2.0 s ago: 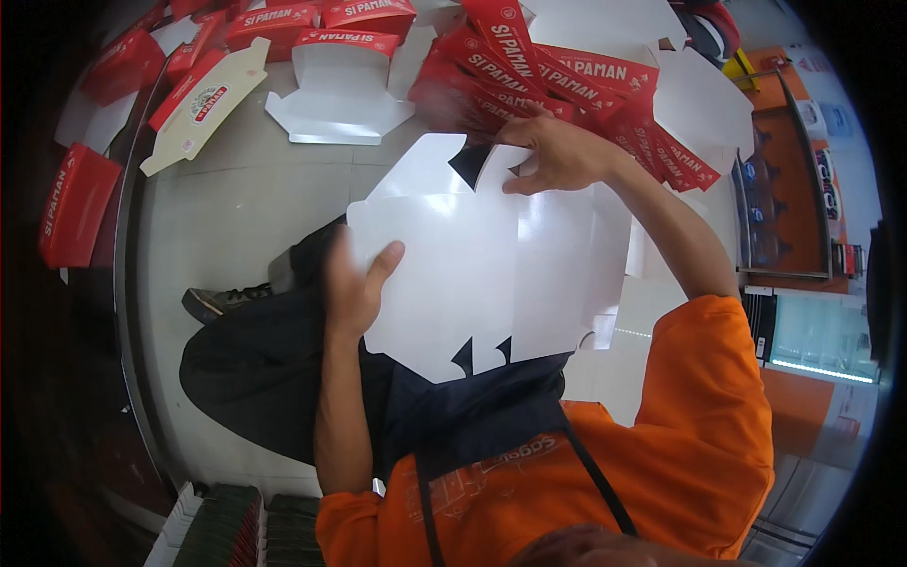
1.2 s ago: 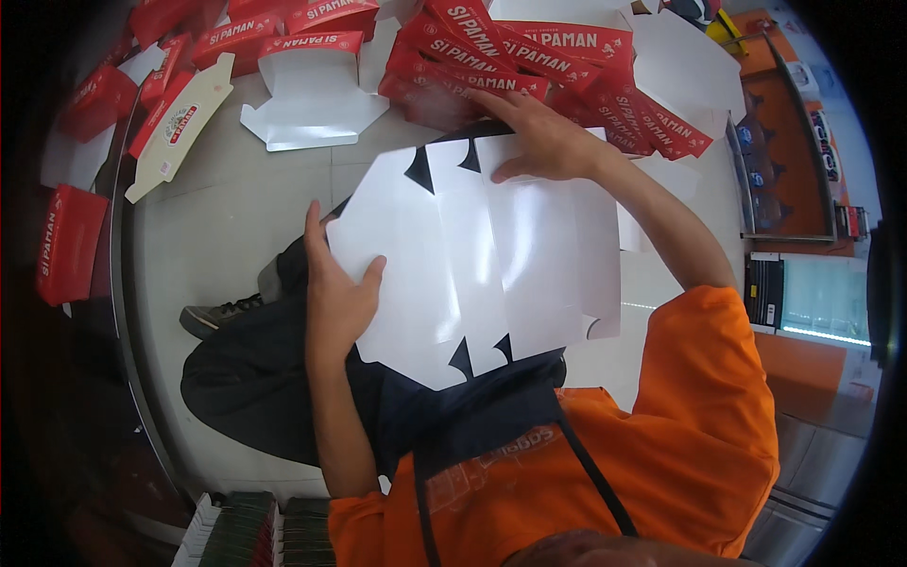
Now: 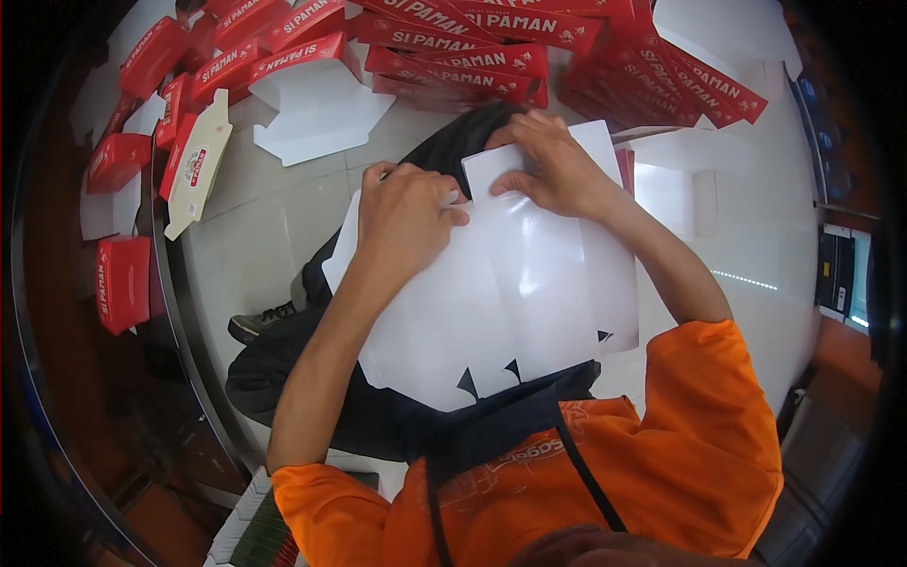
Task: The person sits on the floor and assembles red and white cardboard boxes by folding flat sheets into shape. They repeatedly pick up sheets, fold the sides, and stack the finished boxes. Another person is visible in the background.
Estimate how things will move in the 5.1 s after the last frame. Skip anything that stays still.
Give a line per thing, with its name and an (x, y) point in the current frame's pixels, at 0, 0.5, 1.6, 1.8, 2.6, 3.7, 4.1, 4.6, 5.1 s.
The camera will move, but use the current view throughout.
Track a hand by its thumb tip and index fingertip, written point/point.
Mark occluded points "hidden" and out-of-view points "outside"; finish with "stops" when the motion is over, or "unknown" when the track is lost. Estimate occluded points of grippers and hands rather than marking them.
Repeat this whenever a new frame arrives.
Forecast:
stack of flat red and white box sheets: (485, 281) (492, 281) (487, 281) (487, 284) (469, 307) (475, 301) (470, 299) (472, 302) (479, 306)
left hand: (460, 216)/(450, 197) (470, 225)/(455, 212) (449, 229)/(440, 220) (454, 238)/(450, 230) (419, 286)/(425, 256) (443, 271)/(433, 266) (445, 252)/(431, 222) (440, 248)/(436, 185) (492, 207)/(493, 160)
right hand: (499, 189)/(497, 148) (494, 192)/(496, 161) (575, 199)/(602, 155) (574, 199)/(600, 158) (595, 225)/(627, 168) (562, 185)/(572, 126) (569, 181)/(540, 143) (562, 197)/(559, 169) (569, 195)/(558, 179)

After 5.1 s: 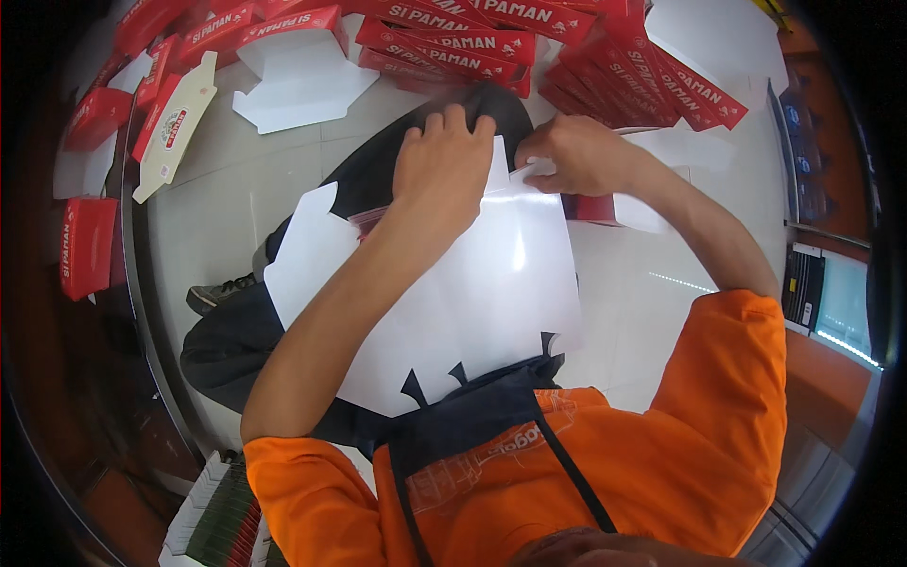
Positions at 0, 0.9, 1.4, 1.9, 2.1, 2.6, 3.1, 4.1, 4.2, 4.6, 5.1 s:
stack of flat red and white box sheets: (446, 283) (452, 294) (449, 283) (466, 283) (461, 288) (446, 279) (443, 284) (442, 314) (443, 334) (442, 350) (446, 327)
left hand: (467, 185)/(473, 138) (465, 175)/(483, 129) (515, 187)/(522, 175) (512, 203)/(517, 199) (508, 198)/(517, 185) (441, 197)/(436, 148) (447, 207)/(450, 182) (469, 241)/(447, 223) (477, 267)/(471, 239) (463, 299)/(467, 285) (436, 277)/(436, 262)
right hand: (545, 180)/(535, 164) (522, 254)/(535, 191) (544, 196)/(549, 184) (529, 213)/(546, 214) (524, 202)/(545, 211) (530, 209)/(539, 138) (527, 184)/(537, 165) (535, 209)/(539, 190) (549, 227)/(557, 214) (543, 259)/(549, 243) (507, 251)/(504, 204)

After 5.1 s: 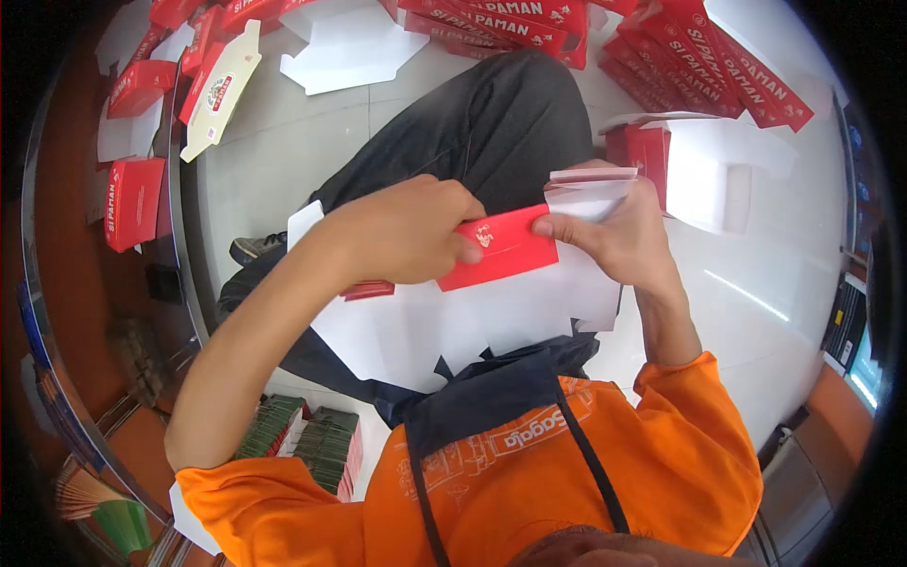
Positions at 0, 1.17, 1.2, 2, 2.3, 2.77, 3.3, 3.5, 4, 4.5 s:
stack of flat red and white box sheets: (471, 301) (458, 158) (480, 168) (530, 228) (530, 233) (524, 237) (530, 254) (531, 258) (537, 268) (532, 276)
left hand: (466, 248)/(470, 233) (435, 252)/(423, 224) (461, 267)/(451, 237) (460, 132)/(456, 116) (462, 164)/(464, 146) (439, 152)/(460, 148) (473, 185)/(464, 157) (473, 182)/(457, 154) (478, 186)/(458, 151) (485, 204)/(461, 158)
right hand: (540, 229)/(541, 179) (561, 87)/(561, 49) (559, 95)/(560, 57) (544, 149)/(524, 105) (535, 151)/(527, 110) (538, 153)/(539, 120) (542, 179)/(550, 161) (545, 200)/(544, 195) (514, 268)/(531, 211) (527, 209)/(533, 201)

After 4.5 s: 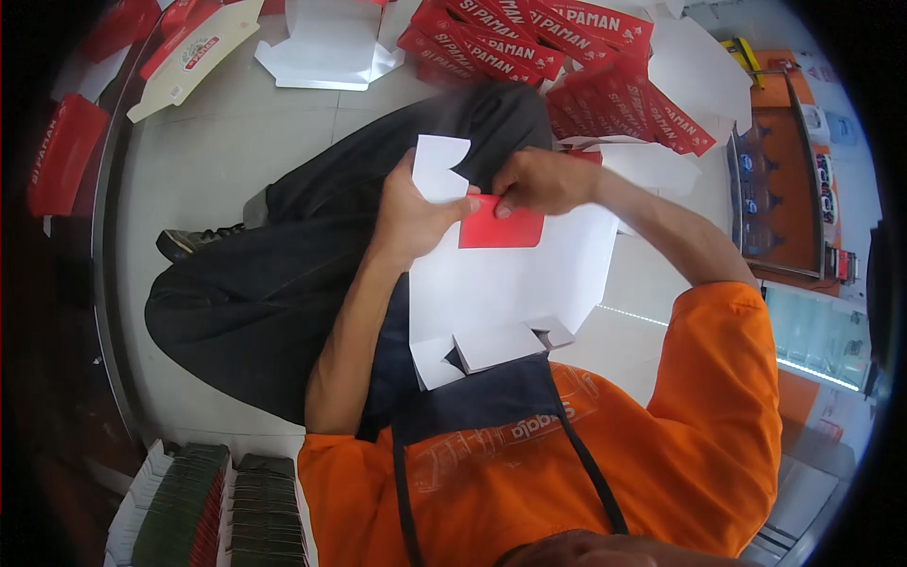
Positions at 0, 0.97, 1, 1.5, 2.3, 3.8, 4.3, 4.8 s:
stack of flat red and white box sheets: (507, 269) (490, 247) (489, 247) (477, 253) (481, 256) (511, 251) (517, 244) (505, 246)
left hand: (473, 201)/(451, 160) (434, 180)/(436, 184) (432, 178)/(435, 184) (421, 174)/(426, 181) (417, 176)/(413, 176) (396, 173)/(383, 158) stops
right hand: (502, 211)/(504, 205) (459, 152)/(465, 130) (460, 151)/(465, 130) (452, 171)/(450, 164) (502, 158)/(484, 120) (520, 210)/(525, 195) (519, 195)/(517, 182) (481, 258)/(513, 191)

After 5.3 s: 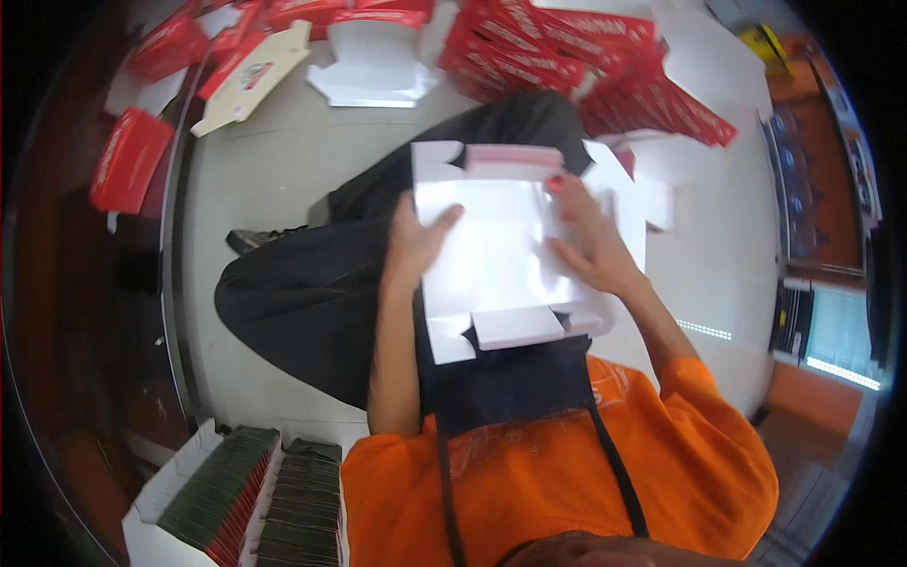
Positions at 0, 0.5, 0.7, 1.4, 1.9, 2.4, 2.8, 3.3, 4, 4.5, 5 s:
stack of flat red and white box sheets: (522, 244) (403, 158) (293, 95) (316, 105) (293, 120) (399, 8) stops
red and white cardboard box sheet: hidden hidden hidden hidden (344, 90) (304, 94) (280, 86) (305, 130) (316, 167) (301, 85) (288, 90)
left hand: (451, 209)/(431, 195) (305, 167)/(285, 160) (245, 156)/(224, 160) (269, 176)/(258, 178) (281, 165)/(259, 173) (316, 134)/(316, 137) (289, 101)/(291, 105) (309, 148)/(318, 147) (307, 141)/(328, 145) (287, 79)/(285, 68) (290, 83)/(280, 74)
right hand: (559, 239)/(579, 184) (569, 147)/(568, 126) (425, 57)/(425, 39) (400, 108)/(411, 82) (373, 72)/(372, 67) (364, 67)/(351, 64) (337, 132)/(330, 108) (343, 85)/(337, 90) (336, 147)/(323, 135) (344, 106)/(337, 44) (345, 113)/(322, 71)

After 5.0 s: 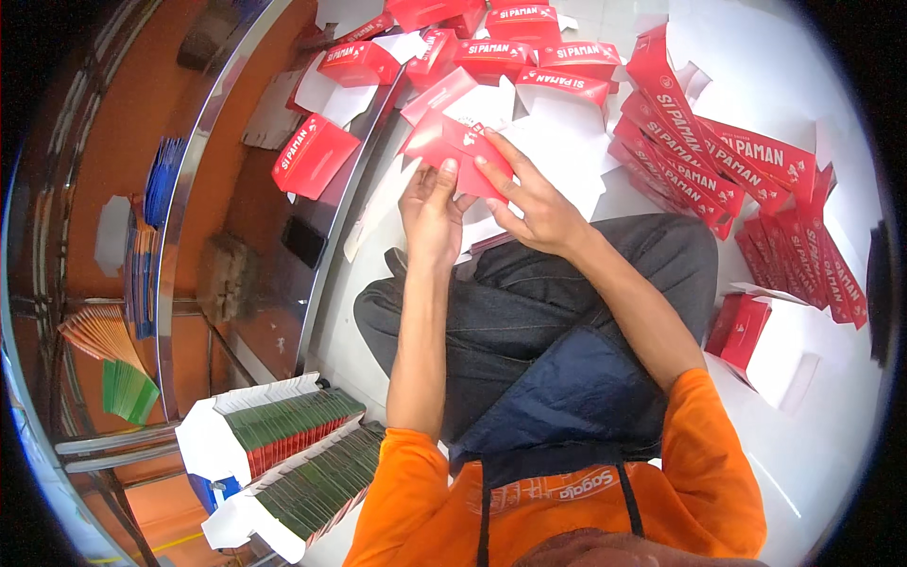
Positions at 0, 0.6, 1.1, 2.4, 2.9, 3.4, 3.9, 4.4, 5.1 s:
red and white cardboard box sheet: (446, 167) (444, 176) (434, 256) (455, 191) (456, 202) (455, 194) (442, 195) (505, 198) (791, 362)
left hand: (449, 162)/(443, 148) (455, 164)/(443, 122) (452, 264)/(454, 262) (449, 170)/(440, 152) (453, 161)/(435, 151) (437, 163)/(419, 151) (433, 194)/(405, 178) (421, 286)/(432, 268) (514, 242)/(510, 211)
right hand: (496, 201)/(476, 160) (500, 188)/(490, 158) (480, 244)/(467, 205) (465, 240)/(464, 184) (479, 234)/(462, 176) (477, 214)/(470, 169) (451, 223)/(446, 186) (531, 320)/(547, 208) (771, 409)/(773, 388)

